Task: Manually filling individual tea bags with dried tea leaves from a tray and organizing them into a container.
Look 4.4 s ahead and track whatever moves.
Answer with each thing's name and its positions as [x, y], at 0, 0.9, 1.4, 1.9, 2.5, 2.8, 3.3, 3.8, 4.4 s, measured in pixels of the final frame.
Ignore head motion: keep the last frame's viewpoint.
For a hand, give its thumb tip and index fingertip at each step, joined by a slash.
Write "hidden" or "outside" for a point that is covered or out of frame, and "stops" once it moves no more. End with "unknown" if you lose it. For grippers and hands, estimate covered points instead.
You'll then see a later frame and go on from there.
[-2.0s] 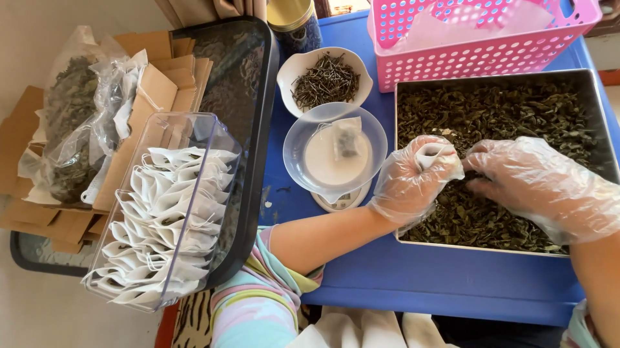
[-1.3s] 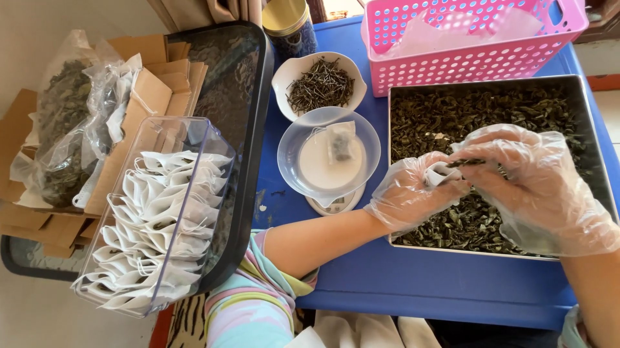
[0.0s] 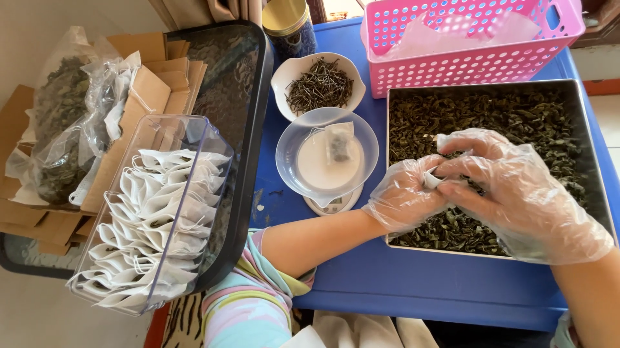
white filter tea bag: [432, 180] [445, 156] [452, 156] [445, 159] [436, 169] [435, 174] [448, 188] [375, 149] [322, 158]
left hand: [450, 189]/[461, 169] [449, 179]/[450, 148] [448, 176]/[450, 152] [447, 164]/[450, 151] [441, 166]/[444, 165] [441, 167]/[445, 168] [446, 167]/[441, 159] [471, 228]/[481, 209] [472, 235]/[469, 229]
right hand: [447, 187]/[439, 173] [466, 161]/[466, 147] [491, 147]/[468, 144] [461, 172]/[456, 153] [453, 181]/[451, 184] [447, 189]/[446, 183] [453, 178]/[450, 175] [373, 137]/[360, 158] [392, 130]/[404, 145]

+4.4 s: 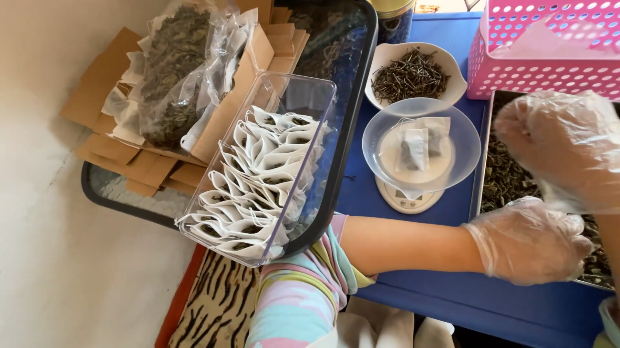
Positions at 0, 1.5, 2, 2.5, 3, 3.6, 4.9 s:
white filter tea bag: hidden hidden hidden hidden [523, 50] [575, 160] [563, 146]
left hand: [568, 260]/[564, 253] [564, 254]/[557, 254] [569, 253]/[561, 256] [564, 264]/[553, 268] [579, 278]/[560, 274] [608, 240]/[619, 192] [550, 174]/[541, 157]
right hand: [511, 132]/[528, 150] [539, 186]/[537, 195] [540, 184]/[536, 193] [585, 62]/[563, 85] [549, 21]/[560, 29] [608, 140]/[589, 137] [552, 180]/[554, 171]

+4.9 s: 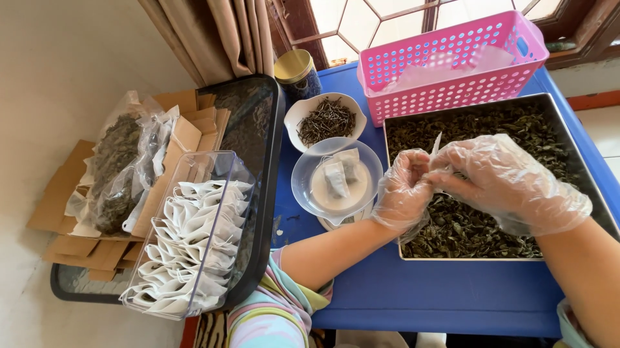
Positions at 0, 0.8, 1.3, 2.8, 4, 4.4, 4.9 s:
white filter tea bag: [436, 150] [434, 151] [438, 156] [433, 160] [441, 173] [443, 173] [449, 182]
left hand: [439, 173]/[429, 161] [435, 171]/[433, 165] [432, 172]/[435, 169] [431, 171]/[436, 179] [447, 179]/[444, 192] [448, 182]/[444, 193] [460, 204]/[448, 158]
right hand: [432, 179]/[437, 170] [443, 170]/[463, 179] [451, 176]/[457, 184] [437, 180]/[447, 178] [456, 174]/[456, 176] [461, 169]/[463, 174] [443, 180]/[467, 190]

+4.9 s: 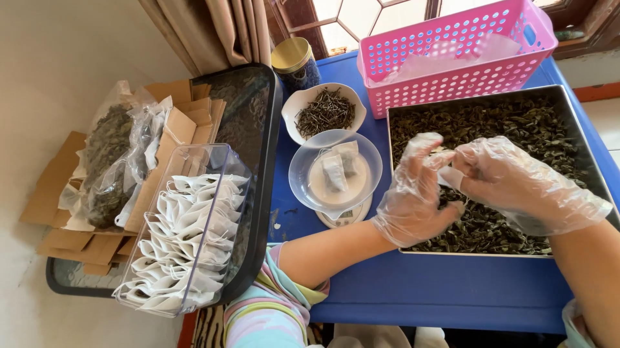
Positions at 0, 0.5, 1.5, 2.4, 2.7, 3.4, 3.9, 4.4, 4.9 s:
white filter tea bag: [449, 175] [452, 191] [448, 182] [447, 174] [445, 174] [443, 171] [441, 172] [440, 174] [443, 177]
pinch of dried tea leaves: hidden hidden hidden [474, 145] [457, 160] hidden hidden hidden hidden
left hand: [461, 198]/[450, 151] [454, 199]/[459, 179] [449, 181]/[453, 174] [448, 182]/[441, 177] [451, 183]/[444, 179] [448, 180]/[434, 188] [449, 181]/[438, 179] [447, 179]/[431, 183] [452, 185]/[440, 186]
right hand: [443, 173]/[467, 183] [456, 185]/[473, 190] [475, 158]/[476, 171] [486, 146]/[488, 137] [473, 162]/[467, 145] [475, 156]/[479, 133] [474, 160]/[474, 141] [465, 154]/[463, 149] [465, 155]/[463, 152]

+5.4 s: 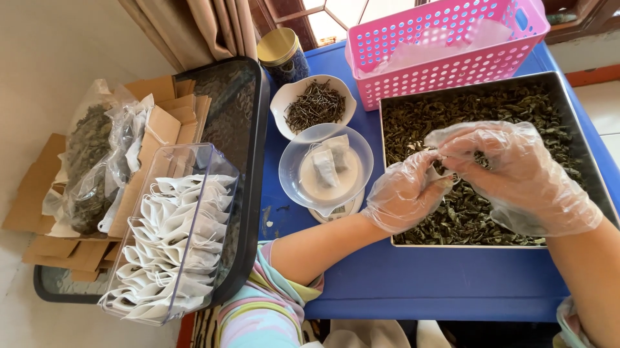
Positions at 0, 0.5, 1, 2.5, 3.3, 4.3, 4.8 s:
white filter tea bag: [436, 172] [431, 167] [442, 166] [444, 155] [450, 156] [455, 158] [446, 152]
left hand: [447, 179]/[444, 149] [444, 175]/[433, 143] [426, 159]/[428, 161] [426, 160]/[422, 163] [427, 157]/[426, 163] [431, 156]/[426, 164] [434, 158]/[429, 163]
right hand: [446, 162]/[444, 152] [454, 153]/[446, 151] [456, 155]/[444, 145] [458, 144]/[452, 133] [483, 128]/[472, 121] [502, 135]/[474, 134] [445, 162]/[451, 143]

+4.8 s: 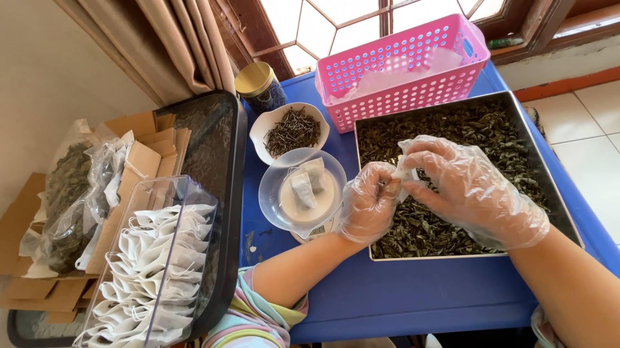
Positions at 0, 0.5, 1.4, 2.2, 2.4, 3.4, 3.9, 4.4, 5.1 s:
white filter tea bag: [405, 173] [405, 182] [402, 190] [388, 187] [392, 188] [393, 190] [389, 190] stops
pinch of dried tea leaves: hidden hidden hidden hidden [412, 143] [400, 174] [393, 176] hidden hidden
left hand: [395, 178]/[392, 184] [395, 183]/[400, 188] [410, 198]/[416, 167] [400, 188]/[389, 195] [405, 191]/[397, 198] [407, 192]/[398, 199] [404, 190]/[386, 199] [403, 194]/[405, 184] [400, 192]/[408, 175]
right hand: [404, 182]/[408, 165] [402, 185]/[413, 181] [409, 184]/[398, 194] [417, 179]/[413, 174] [410, 157]/[402, 146] [406, 170]/[400, 165] [404, 175]/[392, 169] [401, 178]/[392, 176] [397, 181]/[385, 180]

